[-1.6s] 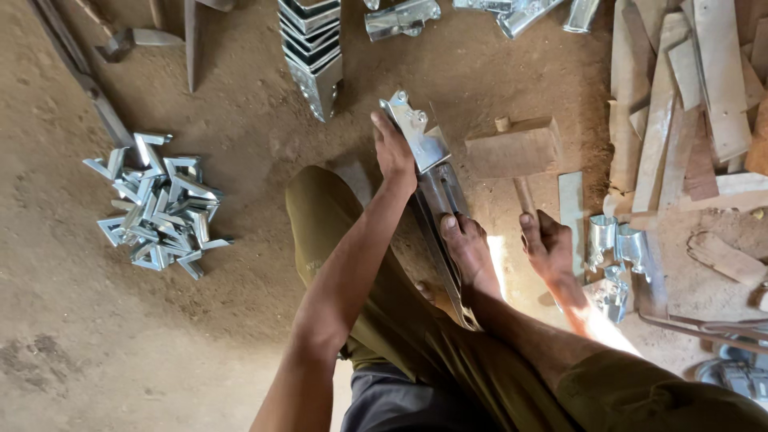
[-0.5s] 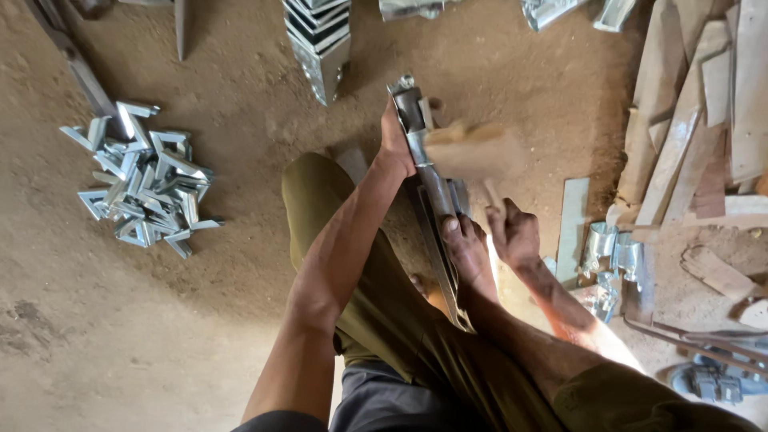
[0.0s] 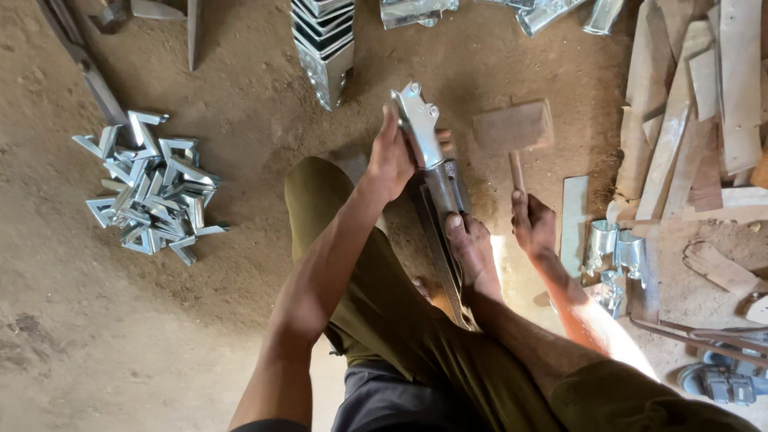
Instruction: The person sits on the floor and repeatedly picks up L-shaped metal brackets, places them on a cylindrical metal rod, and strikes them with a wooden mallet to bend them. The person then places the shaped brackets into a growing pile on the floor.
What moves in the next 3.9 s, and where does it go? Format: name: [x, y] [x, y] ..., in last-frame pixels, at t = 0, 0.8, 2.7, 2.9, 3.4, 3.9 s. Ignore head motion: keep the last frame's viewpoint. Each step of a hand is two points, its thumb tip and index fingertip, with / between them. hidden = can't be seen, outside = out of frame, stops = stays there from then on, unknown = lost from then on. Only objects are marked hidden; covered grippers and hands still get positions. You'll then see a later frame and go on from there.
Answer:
wooden mallet: [514, 137] [614, 164] hidden [492, 176] [510, 147] [554, 187]
shiny metal bracket: [419, 125] [418, 128] [556, 188] [610, 258] hidden hidden
shiny metal bracket: [326, 78] [326, 78] [326, 78] [326, 78] [382, 139] [432, 156]
left hand: [382, 104]/[432, 112] [381, 103]/[419, 112] [522, 151]/[526, 118] [384, 68]/[304, 32] [381, 132]/[335, 77] [370, 89]/[391, 115]
right hand: [512, 194]/[509, 215] [548, 232]/[532, 240] [503, 224]/[502, 229] [502, 225]/[501, 239] [517, 209]/[517, 215] [521, 205]/[509, 208]

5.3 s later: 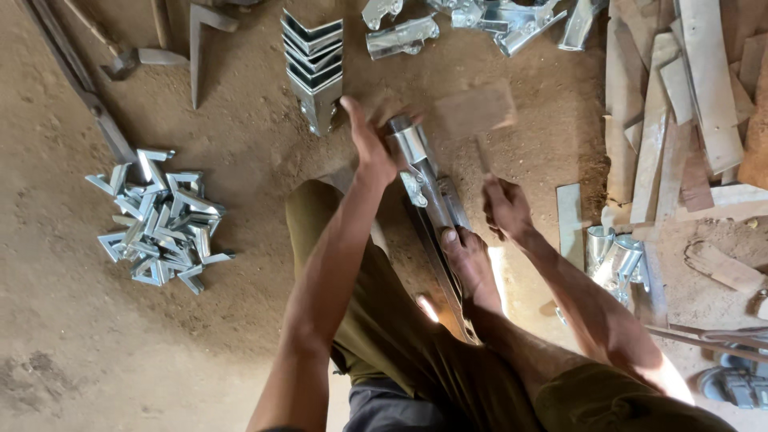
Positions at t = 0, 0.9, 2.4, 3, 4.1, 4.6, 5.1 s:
wooden mallet: [476, 119] [522, 150] [496, 139] [530, 218] [551, 165] [560, 178] [491, 204]
shiny metal bracket: [412, 162] [419, 143] [408, 142] [414, 144] [412, 139] [413, 141] [549, 179]
left hand: [357, 105]/[399, 107] [370, 122]/[380, 124] [375, 123]/[423, 134] [374, 125]/[424, 129] [379, 123]/[434, 132] [381, 120]/[425, 136] [504, 140]/[490, 95]
right hand: [489, 183]/[488, 206] [531, 208]/[530, 230] [502, 200]/[499, 217] [502, 242]/[503, 258] [538, 240]/[530, 253] [500, 214]/[503, 218] [498, 241]/[508, 250]

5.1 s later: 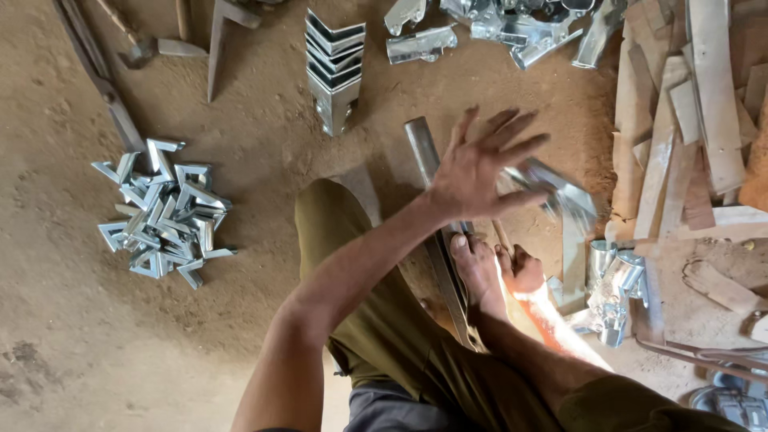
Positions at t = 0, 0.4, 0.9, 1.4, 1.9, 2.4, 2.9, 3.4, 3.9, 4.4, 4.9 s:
wooden mallet: [494, 214] [487, 199] [554, 150] [572, 162] [474, 126] [567, 126] [512, 134] [545, 177] [533, 185] [536, 197] [536, 195]
shiny metal bracket: [554, 192] [620, 280] stops
shiny metal bracket: [335, 107] [331, 105] [433, 175] [429, 177] [421, 169] [427, 154] [423, 166] [406, 119] [432, 134] [447, 154] [463, 174]
left hand: [518, 149]/[506, 105] [349, 106]/[284, 65] [414, 122]/[412, 128] [368, 110]/[410, 129] [372, 97]/[432, 112] [380, 86]/[448, 103] [391, 117]/[405, 118] [427, 135]/[395, 109] [420, 156]/[448, 129] [429, 155]/[428, 143] [432, 141]/[441, 131]
right hand: [500, 250]/[510, 261] [502, 251]/[515, 265] [554, 226]/[532, 231] [533, 203]/[521, 214] [504, 188]/[502, 193] [519, 182]/[508, 202] [508, 192]/[506, 217] [539, 231]/[532, 256] [533, 239]/[528, 264] stops

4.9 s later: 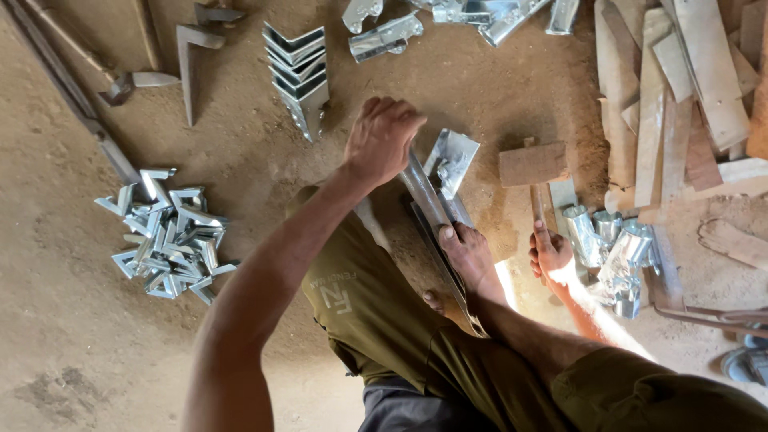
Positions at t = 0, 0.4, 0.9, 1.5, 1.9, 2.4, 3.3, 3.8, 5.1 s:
wooden mallet: [533, 172] [539, 177] [538, 178] [536, 179] [535, 180] [534, 186] [504, 151] [614, 274] [507, 150]
shiny metal bracket: [450, 162] [455, 155] [376, 141] [387, 148] [466, 152] [478, 145] [406, 142] [407, 144] [408, 150]
left hand: [414, 133]/[422, 121] [486, 162]/[444, 112] [420, 190]/[438, 167] [347, 124]/[362, 121] [365, 144]/[365, 134] [475, 169]/[458, 126] [383, 127]/[365, 123] [357, 132]/[393, 153] [360, 138]/[400, 139]
right hand: [539, 222]/[534, 249] [540, 227]/[532, 252] [540, 227]/[533, 251] [542, 228]/[536, 253] [448, 232]/[449, 246] [460, 222]/[462, 239] [519, 213]/[514, 232] [477, 229]/[474, 225] [515, 205]/[512, 222]

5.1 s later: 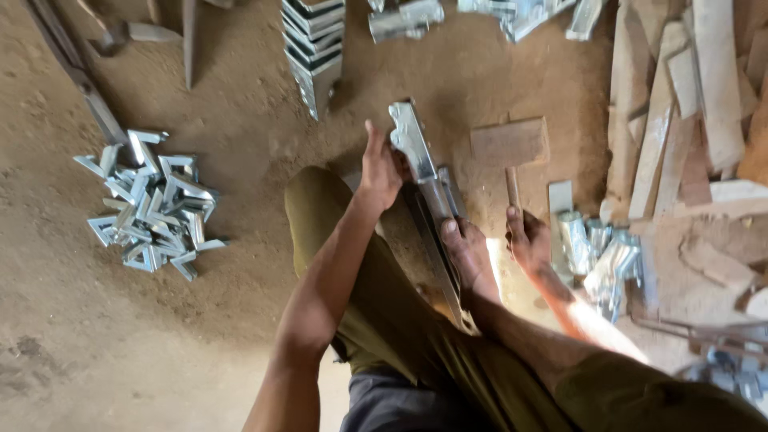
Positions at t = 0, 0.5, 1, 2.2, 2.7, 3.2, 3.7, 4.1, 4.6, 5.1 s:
wooden mallet: [510, 151] [467, 173] [488, 186] [472, 140] [478, 138] [487, 185] [496, 185] [504, 166] [521, 180] [601, 271]
shiny metal bracket: [412, 140] [411, 134] [413, 141] [410, 137] [407, 124] [580, 240] [580, 240] [580, 240] [580, 240] hidden
shiny metal bracket: [316, 88] [316, 88] [316, 88] [316, 88] [316, 88] [316, 88] [316, 88] [315, 86] [362, 161] [418, 166]
left hand: [367, 123]/[405, 129] [377, 119]/[416, 122] [373, 117]/[413, 119] [391, 106]/[429, 125] [373, 87]/[419, 102] [428, 91]/[382, 52] [320, 114]/[284, 73] [326, 106]/[308, 69] [359, 149]/[343, 111] [354, 104]/[372, 121]
right hand: [513, 206]/[507, 223] [490, 228]/[498, 233] [504, 232]/[515, 236] [486, 204]/[488, 224] [490, 205]/[494, 225] [456, 232]/[465, 232] [505, 239]/[509, 257] [510, 222]/[513, 238] [518, 232]/[517, 244] [460, 205]/[459, 215]

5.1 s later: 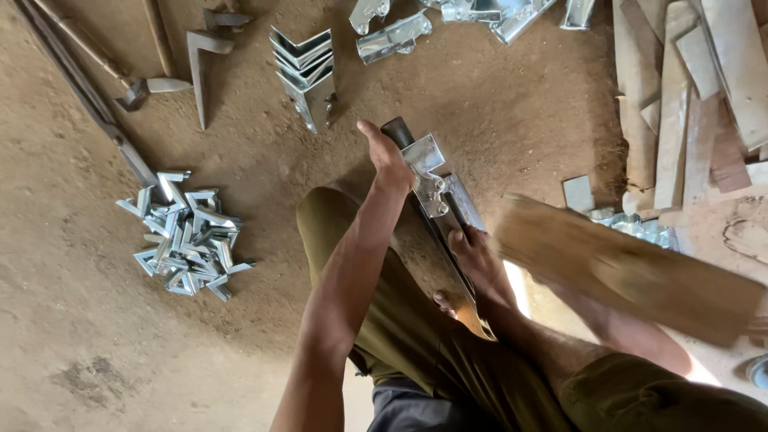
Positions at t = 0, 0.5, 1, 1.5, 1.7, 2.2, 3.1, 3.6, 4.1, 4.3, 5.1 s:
wooden mallet: [624, 270] [445, 135] [549, 103] [464, 113] [516, 141] [539, 160] [543, 172] [633, 195] [503, 140] [540, 168] [507, 199]
shiny metal bracket: [426, 174] [413, 176] [413, 159] [412, 159] [413, 165] [390, 122] [417, 146] [410, 151] [411, 149] [410, 147] [418, 147]
left hand: [356, 122]/[378, 134] [351, 105]/[406, 113] [359, 93]/[430, 98] [357, 104]/[412, 104] [412, 129]/[411, 130] [416, 129]/[400, 129] [370, 134]/[396, 130] [368, 133]/[404, 144] [378, 125]/[435, 134] [377, 121]/[435, 127] [379, 133]/[424, 128]
right hand: [468, 212]/[471, 221] [498, 179]/[499, 158] [511, 175]/[499, 188] [489, 176]/[490, 197] [517, 196]/[513, 220] [543, 219]/[539, 242] [528, 229]/[524, 244] [556, 232]/[545, 241] [515, 208]/[514, 227] [523, 203]/[516, 219] [515, 239]/[513, 250]

